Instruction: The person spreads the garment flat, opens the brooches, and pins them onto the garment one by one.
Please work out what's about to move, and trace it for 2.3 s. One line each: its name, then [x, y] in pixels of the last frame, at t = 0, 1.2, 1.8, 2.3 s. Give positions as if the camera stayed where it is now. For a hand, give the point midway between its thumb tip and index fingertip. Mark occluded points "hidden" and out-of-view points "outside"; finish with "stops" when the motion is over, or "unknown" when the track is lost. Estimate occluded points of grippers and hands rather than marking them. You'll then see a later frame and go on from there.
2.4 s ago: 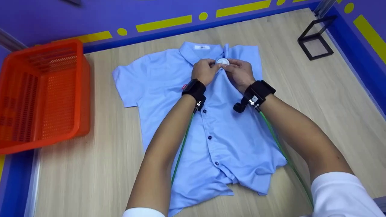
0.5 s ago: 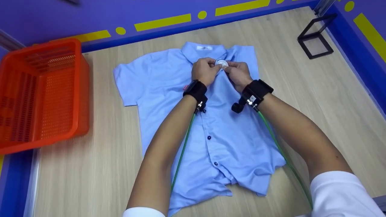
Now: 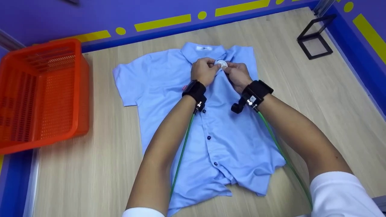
left hand: [220, 66] [218, 66] [218, 67] [212, 69]

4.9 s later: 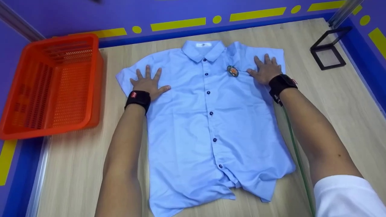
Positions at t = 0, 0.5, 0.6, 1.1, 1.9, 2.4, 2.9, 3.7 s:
right hand: [253, 65] [254, 64] [254, 63] [243, 65] [249, 70] [251, 91] [254, 103] [258, 112]

